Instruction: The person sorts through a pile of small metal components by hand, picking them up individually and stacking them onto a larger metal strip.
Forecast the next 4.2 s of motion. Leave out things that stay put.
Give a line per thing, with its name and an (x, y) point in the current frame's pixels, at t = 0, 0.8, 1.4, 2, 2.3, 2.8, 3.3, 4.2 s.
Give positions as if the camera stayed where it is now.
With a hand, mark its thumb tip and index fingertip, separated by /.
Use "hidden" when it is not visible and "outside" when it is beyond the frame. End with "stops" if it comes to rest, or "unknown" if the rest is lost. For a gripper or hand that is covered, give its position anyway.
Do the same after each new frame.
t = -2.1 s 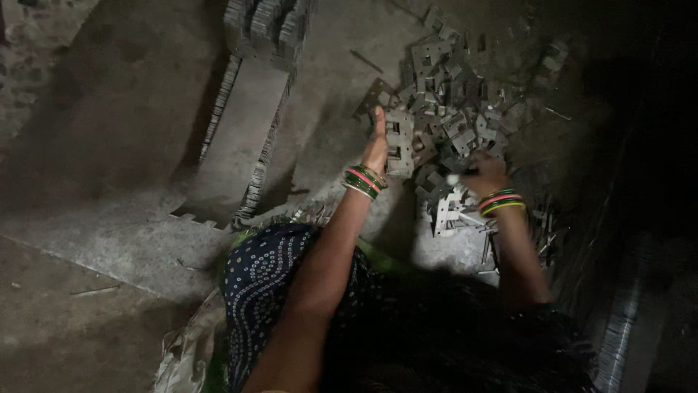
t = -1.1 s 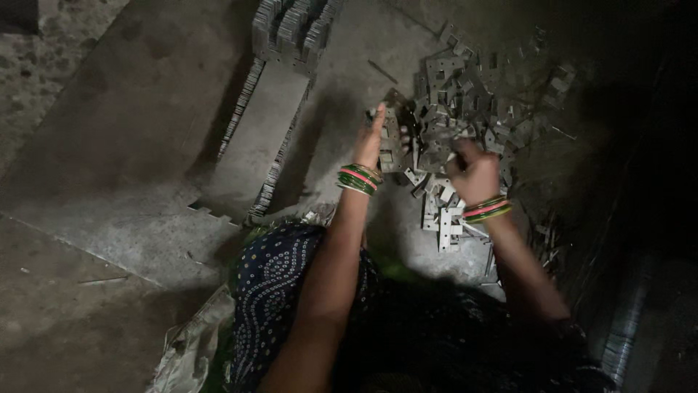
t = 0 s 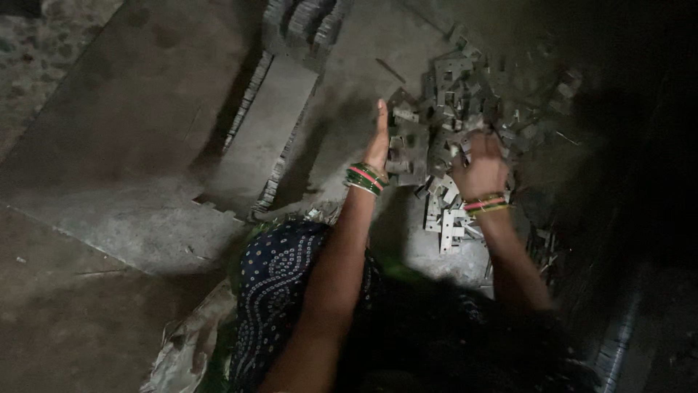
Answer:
stack of E-shaped metal plates: (406, 151) (397, 155) (377, 138) (380, 139) (387, 138) (384, 137) (384, 139) (392, 149)
left hand: (380, 107)/(389, 107) (379, 103)/(390, 109) (364, 99)/(363, 97) (352, 95)/(369, 95) (376, 105)/(389, 108) (381, 110)/(392, 110) (373, 104)/(387, 110) (384, 114)/(394, 110)
right hand: (460, 156)/(471, 141) (446, 157)/(452, 132) (441, 141)/(443, 122) (425, 176)/(429, 166) (428, 175)/(435, 159) (412, 185)/(416, 173) (410, 193)/(410, 186) (421, 179)/(429, 175)

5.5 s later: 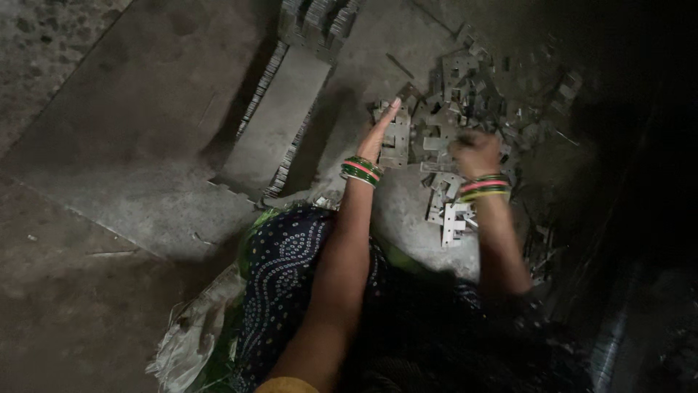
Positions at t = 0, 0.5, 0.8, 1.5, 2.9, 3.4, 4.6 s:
stack of E-shaped metal plates: (394, 136) (406, 153) (407, 150) (407, 155) (397, 155) (398, 153) (408, 158)
left hand: (392, 105)/(397, 103) (403, 119)/(412, 115) (409, 127)/(420, 125) (409, 138)/(411, 143) (392, 127)/(396, 126) (390, 122)/(392, 120) (410, 131)/(418, 127)
right hand: (451, 147)/(454, 138) (452, 185)/(454, 157) (469, 166)/(463, 148) (457, 194)/(466, 191) (473, 180)/(476, 172) (477, 195)/(480, 188) (455, 192)/(466, 178)

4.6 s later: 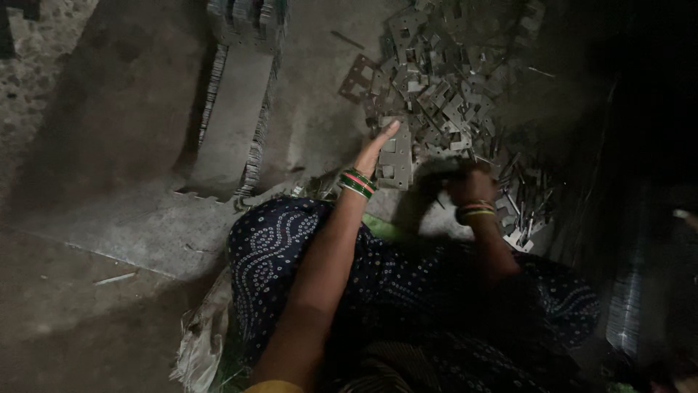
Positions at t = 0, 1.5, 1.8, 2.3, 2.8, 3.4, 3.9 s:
stack of E-shaped metal plates: (394, 154) (396, 158) (392, 152) (374, 145) (382, 155) (414, 202) (393, 179)
left hand: (390, 127)/(399, 121) (387, 130)/(395, 127) (377, 124)/(386, 118) (366, 118)/(378, 125) (373, 137)/(383, 133) (399, 207)/(403, 197) (387, 144)/(372, 159)
right hand: (448, 180)/(457, 164) (444, 161)/(441, 149) (416, 175)/(422, 165) (472, 183)/(479, 184) (427, 168)/(430, 156) (407, 216)/(424, 185) (390, 194)/(418, 167)

